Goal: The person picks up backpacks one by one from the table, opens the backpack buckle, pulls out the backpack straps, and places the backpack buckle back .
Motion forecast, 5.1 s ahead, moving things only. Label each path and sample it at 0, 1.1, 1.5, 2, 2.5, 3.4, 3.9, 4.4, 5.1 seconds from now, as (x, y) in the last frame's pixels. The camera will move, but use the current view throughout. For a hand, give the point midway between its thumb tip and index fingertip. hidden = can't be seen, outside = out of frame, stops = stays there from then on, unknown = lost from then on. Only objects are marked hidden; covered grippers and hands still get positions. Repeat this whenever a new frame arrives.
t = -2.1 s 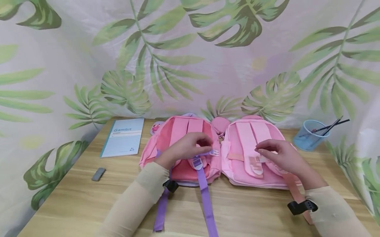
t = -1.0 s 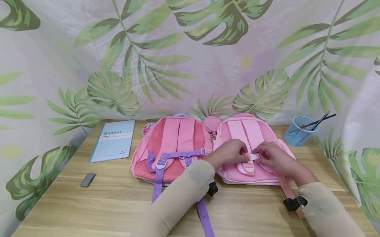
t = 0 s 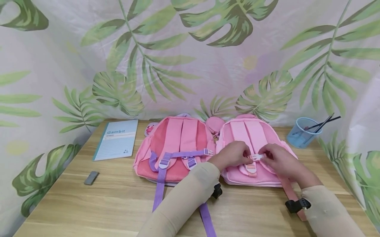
peach backpack chest strap with white buckle: (254, 157) (254, 157) (255, 157) (256, 157) (257, 151) (257, 145) stops
left hand: (242, 159) (242, 160) (242, 159) (244, 158) (245, 153) (247, 148) stops
right hand: (251, 156) (258, 153) (262, 156) (260, 155) (253, 155) (250, 150) (258, 143) (254, 145) (249, 145)

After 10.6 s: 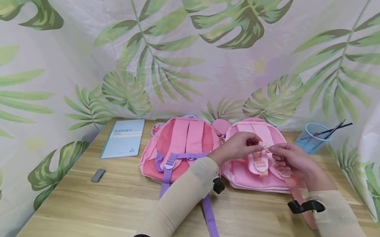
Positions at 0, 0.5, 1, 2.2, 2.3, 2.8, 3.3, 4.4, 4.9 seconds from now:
left hand: (254, 146) (255, 146) (254, 149) (252, 159) (252, 160) (254, 155) (259, 146) stops

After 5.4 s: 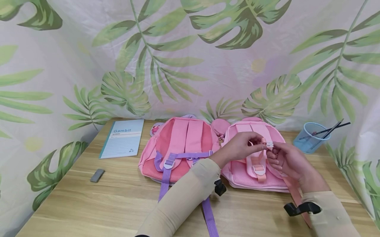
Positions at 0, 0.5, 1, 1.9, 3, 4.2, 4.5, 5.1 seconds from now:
left hand: (256, 146) (256, 154) (255, 158) (260, 143) (259, 144) (259, 147) (260, 149) (252, 161)

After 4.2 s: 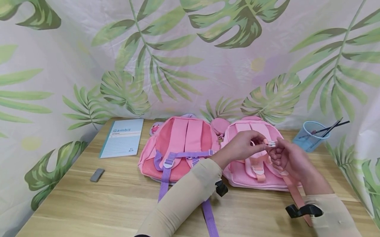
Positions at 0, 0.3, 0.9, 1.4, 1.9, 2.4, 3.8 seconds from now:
peach backpack chest strap with white buckle: (269, 144) (269, 146) (268, 148) (270, 147) (271, 148) (277, 153) (279, 163)
left hand: (258, 146) (259, 148) (252, 160) (250, 162) stops
right hand: (262, 144) (262, 146) (264, 145) (271, 143) (276, 143) (288, 148) (289, 167)

